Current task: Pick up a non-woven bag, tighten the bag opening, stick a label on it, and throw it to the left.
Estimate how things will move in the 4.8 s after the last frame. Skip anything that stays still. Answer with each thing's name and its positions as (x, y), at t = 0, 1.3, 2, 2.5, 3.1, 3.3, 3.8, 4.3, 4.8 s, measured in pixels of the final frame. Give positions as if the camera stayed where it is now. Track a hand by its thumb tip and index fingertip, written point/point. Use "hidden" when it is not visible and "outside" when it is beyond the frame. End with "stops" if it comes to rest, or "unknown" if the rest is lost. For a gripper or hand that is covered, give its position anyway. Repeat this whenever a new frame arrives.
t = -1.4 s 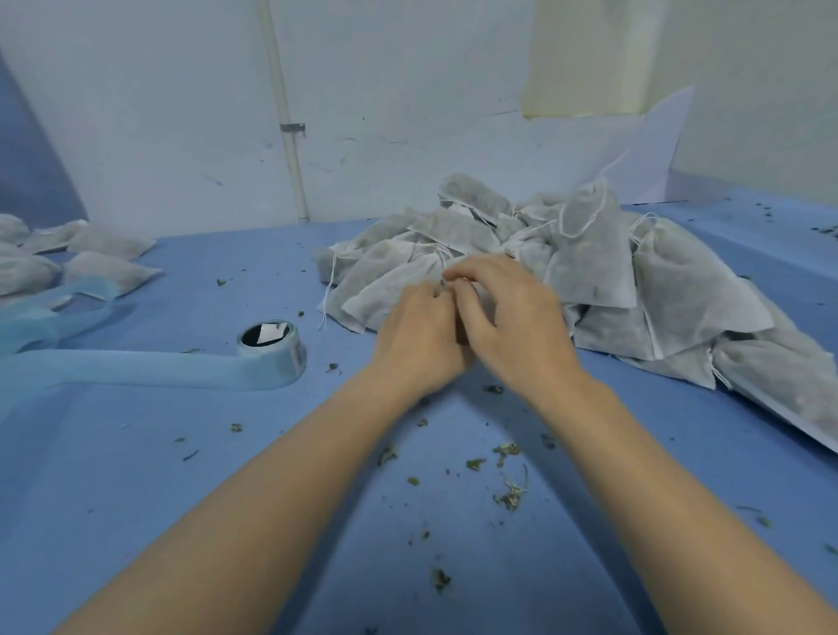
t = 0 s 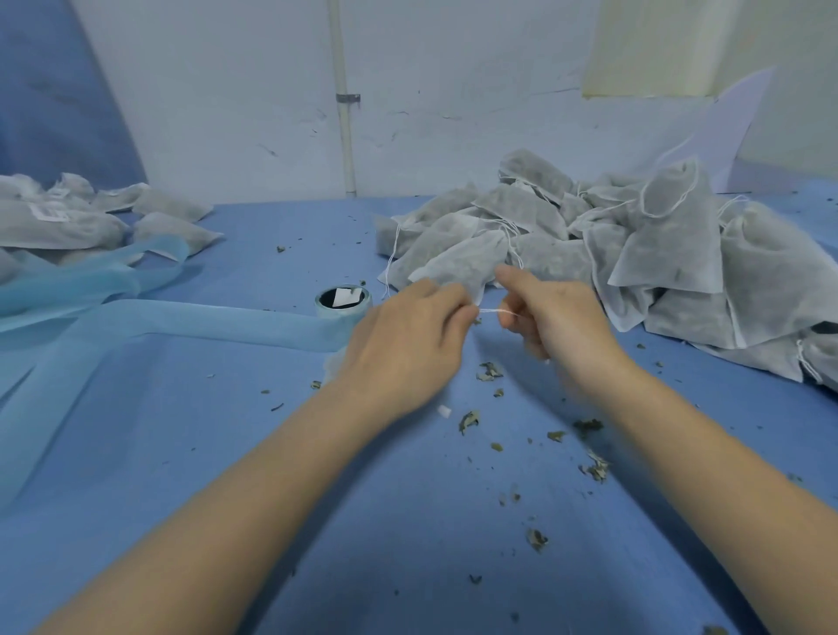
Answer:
white non-woven drawstring bag: (338, 364) (336, 370) (366, 369) (334, 382) (335, 383) (331, 384) (333, 380) (442, 421) (485, 355)
left hand: (474, 295)/(465, 318) (438, 293)/(449, 310) (451, 299)/(469, 313) (445, 297)/(449, 313) (449, 305)/(456, 294) (458, 301)/(458, 295) (463, 290)/(473, 302) (408, 265)/(420, 277) (485, 302)/(486, 315)
right hand: (498, 266)/(505, 325) (453, 327)/(421, 293) (454, 316)/(454, 330) (460, 315)/(451, 312) (463, 308)/(458, 315) (469, 302)/(466, 310) (461, 294)/(452, 305) (450, 295)/(452, 308) (548, 266)/(549, 279)

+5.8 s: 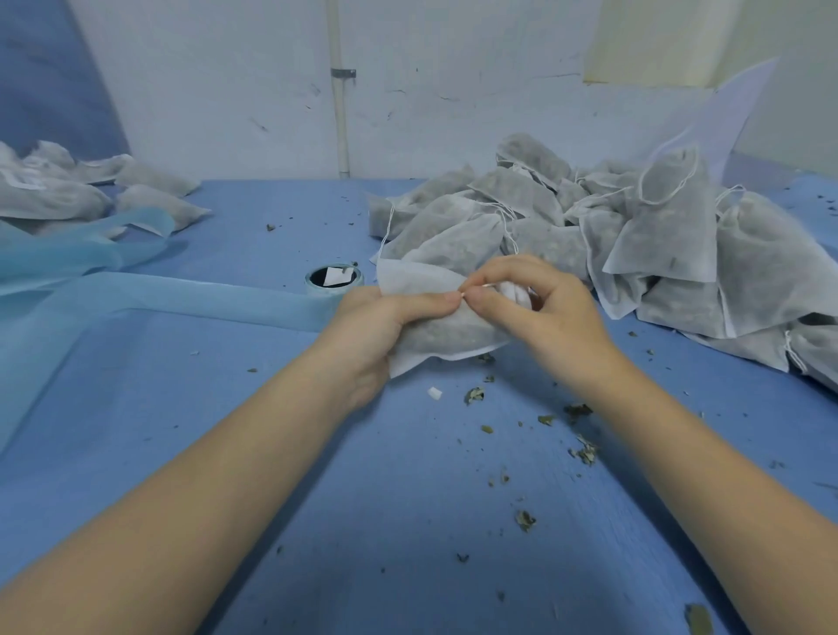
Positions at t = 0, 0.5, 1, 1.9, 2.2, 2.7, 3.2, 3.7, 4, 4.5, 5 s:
white non-woven drawstring bag: (443, 321) (329, 226) (321, 244) (332, 249) (333, 248) (343, 222) (377, 245) (386, 248) (389, 246) (363, 237) (13, 190)
white barcode label: hidden hidden hidden (353, 308) (344, 310) (353, 269) (390, 264) (400, 263) (404, 261) (365, 223) hidden
left hand: (458, 305)/(455, 298) (318, 214)/(308, 211) (303, 229)/(289, 236) (305, 226)/(274, 237) (305, 225)/(272, 239) (342, 228)/(328, 214) (391, 261)/(400, 241) (399, 294)/(395, 249) (409, 285)/(407, 247) (345, 192)/(351, 207) (295, 151)/(335, 161)
right hand: (465, 295)/(461, 292) (390, 303)/(393, 265) (315, 316)/(336, 275) (354, 301)/(359, 292) (345, 306)/(355, 313) (342, 284)/(359, 262) (379, 266)/(398, 250) (390, 236)/(397, 218) (389, 226)/(414, 200) (389, 233)/(430, 221) (273, 172)/(249, 151)

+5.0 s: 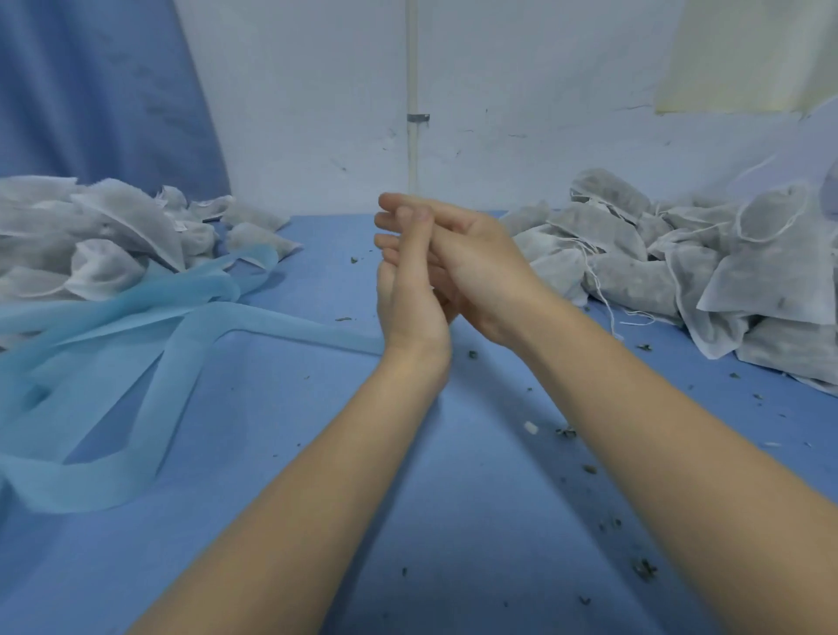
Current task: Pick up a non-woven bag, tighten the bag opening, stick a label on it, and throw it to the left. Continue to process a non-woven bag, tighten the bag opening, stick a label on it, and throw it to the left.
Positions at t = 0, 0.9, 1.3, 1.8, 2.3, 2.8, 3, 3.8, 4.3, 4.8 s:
white non-woven drawstring bag: (775, 262) (770, 245) (713, 303) (584, 335) (543, 376) (444, 386) (451, 386) (469, 391) (464, 396) (463, 398)
left hand: (431, 208)/(450, 211) (708, 297)/(688, 295) (656, 296)/(677, 305) (520, 322)/(539, 329) (637, 337)/(600, 294) (590, 324)/(564, 338) (594, 329)/(576, 336) (586, 322)/(585, 327) (572, 311)/(577, 328) (566, 313)/(584, 332)
right hand: (395, 221)/(377, 205) (746, 280)/(733, 252) (741, 280)/(723, 253) (654, 298)/(646, 280) (619, 307)/(606, 303) (664, 318)/(666, 314) (616, 308)/(592, 297) (633, 327)/(616, 311) (579, 353)/(555, 289) (581, 343)/(585, 325)

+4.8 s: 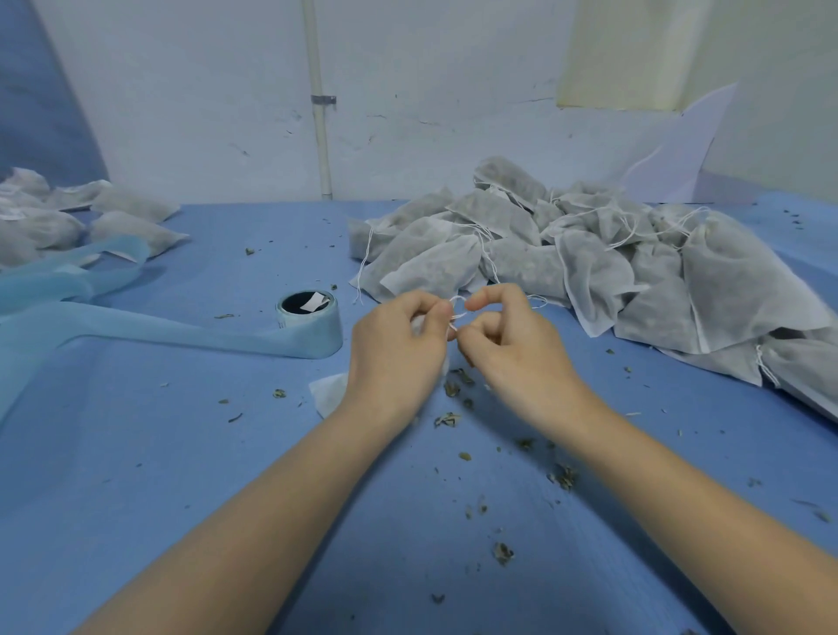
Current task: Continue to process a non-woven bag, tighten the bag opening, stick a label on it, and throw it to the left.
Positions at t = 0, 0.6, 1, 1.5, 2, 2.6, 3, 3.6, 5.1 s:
white non-woven drawstring bag: (333, 394) (332, 389) (329, 398) (330, 396) (326, 395) (427, 421) (433, 421) (487, 334) (289, 245)
left hand: (445, 298)/(460, 317) (465, 312)/(481, 329) (447, 300)/(448, 319) (447, 305)/(461, 295) (443, 300)/(442, 305) (445, 283)/(457, 296) (404, 250)/(417, 257) (484, 318)/(488, 324) (282, 225)/(270, 235)
right hand: (461, 328)/(461, 309) (465, 315)/(467, 332) (462, 317)/(454, 318) (467, 311)/(458, 314) (461, 309)/(462, 319) (460, 290)/(461, 303) (444, 286)/(442, 291) (556, 289)/(556, 292) (379, 304)/(370, 267)

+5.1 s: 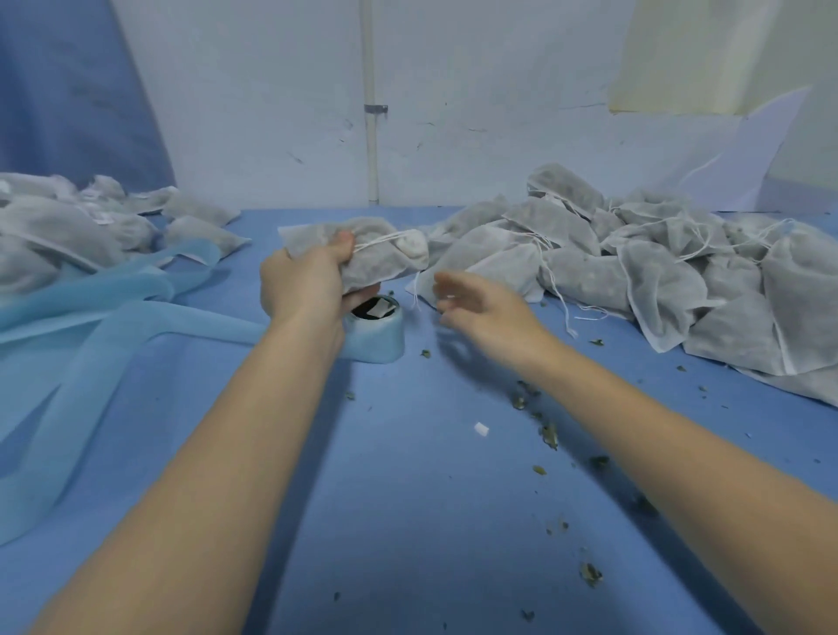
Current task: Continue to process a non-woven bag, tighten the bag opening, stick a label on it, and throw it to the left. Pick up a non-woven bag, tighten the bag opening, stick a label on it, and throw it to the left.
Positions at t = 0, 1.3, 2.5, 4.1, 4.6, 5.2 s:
white non-woven drawstring bag: (360, 253) (367, 269) (378, 262) (433, 274) (337, 194) hidden
white non-woven drawstring bag: (500, 270) (500, 270) (500, 270) (500, 270) (500, 270) (483, 275)
white barcode label: hidden (393, 337) (387, 347) (445, 266) (363, 182) hidden
left hand: (356, 233)/(343, 243) (354, 248)/(333, 256) (364, 237)/(344, 251) (442, 239)/(433, 254) (371, 198)/(406, 237) (519, 287)/(539, 317)
right hand: (443, 312)/(432, 275) (382, 343)/(400, 312) (378, 354)/(398, 346) (452, 260)/(465, 227) (390, 187)/(403, 208) (496, 227)/(466, 247)

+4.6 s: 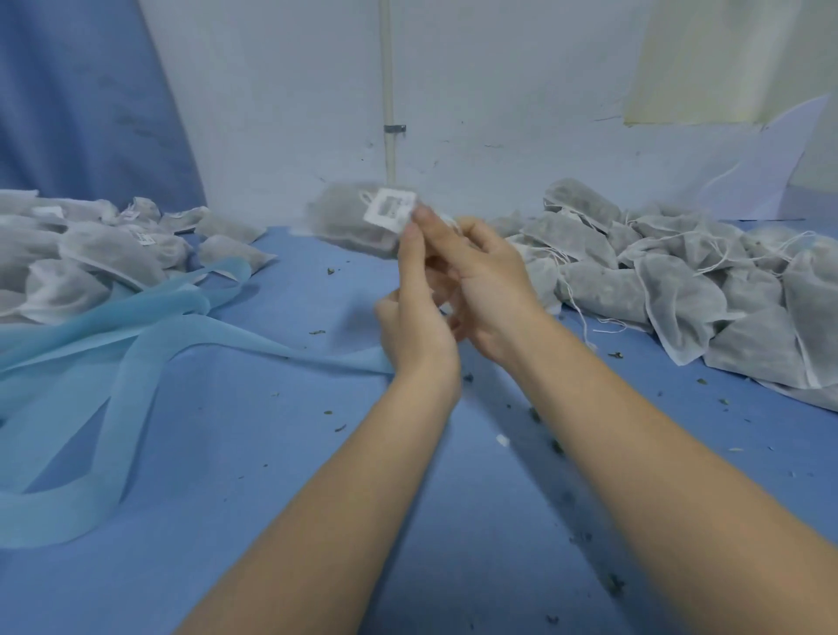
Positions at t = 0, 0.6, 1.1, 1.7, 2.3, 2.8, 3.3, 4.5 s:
white non-woven drawstring bag: (541, 281) (517, 288) (504, 292) (557, 299) (444, 378) (432, 382) (436, 388) (421, 396)
left hand: (398, 223)/(430, 258) (538, 304)/(558, 332) (538, 296)/(517, 266) (562, 315)/(536, 295) (577, 381)/(539, 311) (567, 320)/(555, 336) (553, 312)/(563, 326) (532, 316)/(538, 334)
right hand: (415, 212)/(428, 231) (515, 247)/(486, 267) (623, 291)/(602, 297) (615, 279)/(609, 253) (529, 323)/(535, 342) (561, 296)/(557, 340) (577, 322)/(586, 334) (540, 352)/(503, 304)

